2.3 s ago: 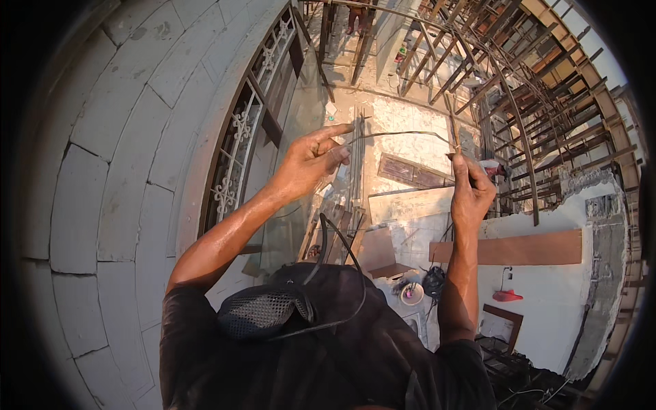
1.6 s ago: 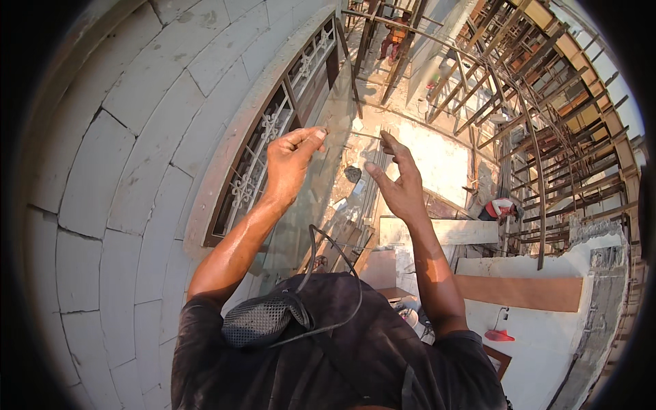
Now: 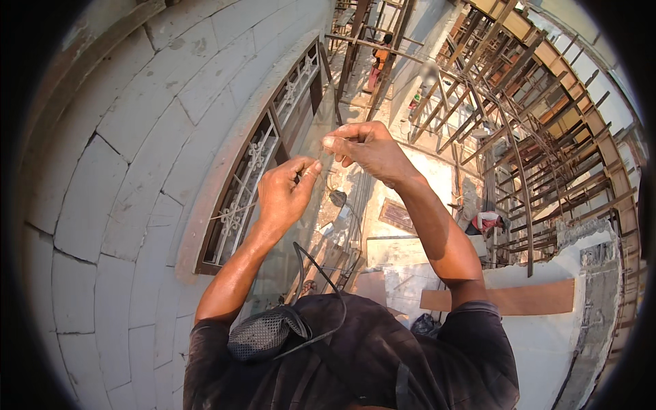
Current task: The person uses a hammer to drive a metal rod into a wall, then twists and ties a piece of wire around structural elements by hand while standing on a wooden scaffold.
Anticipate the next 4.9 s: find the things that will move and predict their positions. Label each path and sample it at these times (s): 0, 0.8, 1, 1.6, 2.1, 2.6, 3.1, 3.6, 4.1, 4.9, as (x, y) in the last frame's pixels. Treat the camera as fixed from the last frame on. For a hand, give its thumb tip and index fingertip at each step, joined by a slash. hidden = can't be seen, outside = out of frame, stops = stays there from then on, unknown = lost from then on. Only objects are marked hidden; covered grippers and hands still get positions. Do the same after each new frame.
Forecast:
thin metal tie wire: (314, 164) (335, 172) (331, 169) (315, 183) (282, 203) (214, 180) (190, 200) (182, 219) (170, 213) (182, 216)
left hand: (318, 167)/(315, 169) (328, 174)/(329, 192) (330, 176)/(323, 184) (295, 175)/(309, 197) (265, 195)/(269, 198) (203, 178)/(207, 177) (179, 199)/(183, 196) (180, 219)/(182, 222) (161, 213)/(172, 220) (177, 221)/(173, 219)
right hand: (329, 138)/(328, 147) (350, 175)/(348, 167) (341, 166)/(343, 156) (327, 169)/(314, 167) (299, 207)/(298, 210) (226, 185)/(228, 185) (200, 212)/(203, 213) (173, 199)/(172, 195) (181, 202)/(181, 196) (185, 211)/(189, 207)

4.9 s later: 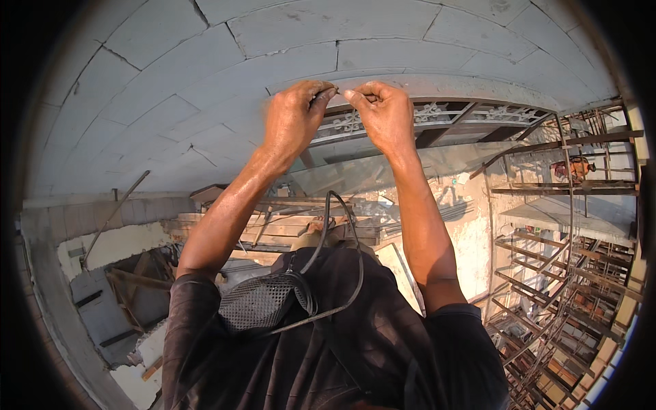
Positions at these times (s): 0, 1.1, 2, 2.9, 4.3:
thin metal tie wire: (339, 93) (258, 94) (256, 91) (278, 106) (260, 109)
left hand: (330, 92)/(328, 85) (254, 100)/(253, 95) (249, 85)/(256, 86) (278, 127)/(274, 121) (258, 83)/(258, 87)
right hand: (348, 93)/(354, 95) (248, 98)/(248, 90) (268, 86)/(257, 107) (268, 91)/(278, 87) (265, 133)/(252, 113)

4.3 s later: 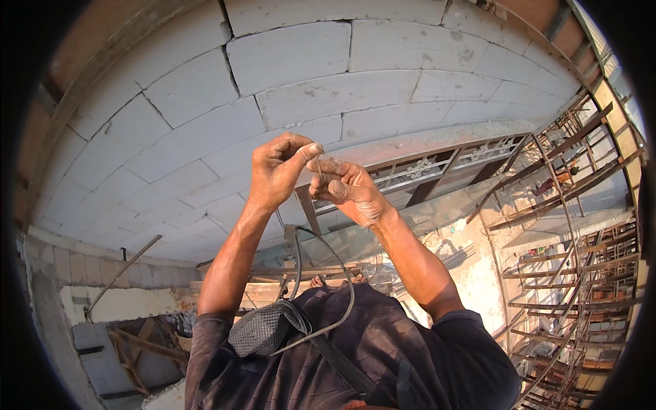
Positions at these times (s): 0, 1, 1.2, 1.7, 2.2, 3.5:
thin metal tie wire: (319, 167) (336, 173) (334, 177) (339, 190) (333, 173) (341, 169)
left hand: (317, 148)/(315, 151) (324, 190)/(330, 184) (324, 191)/(322, 188) (327, 203)/(329, 199) (324, 183)/(325, 187) (327, 175)/(328, 180)
right hand: (328, 185)/(312, 170) (343, 167)/(329, 156) (335, 171)/(326, 163) (331, 186)/(335, 188) (342, 175)/(333, 162) (357, 167)/(357, 190)

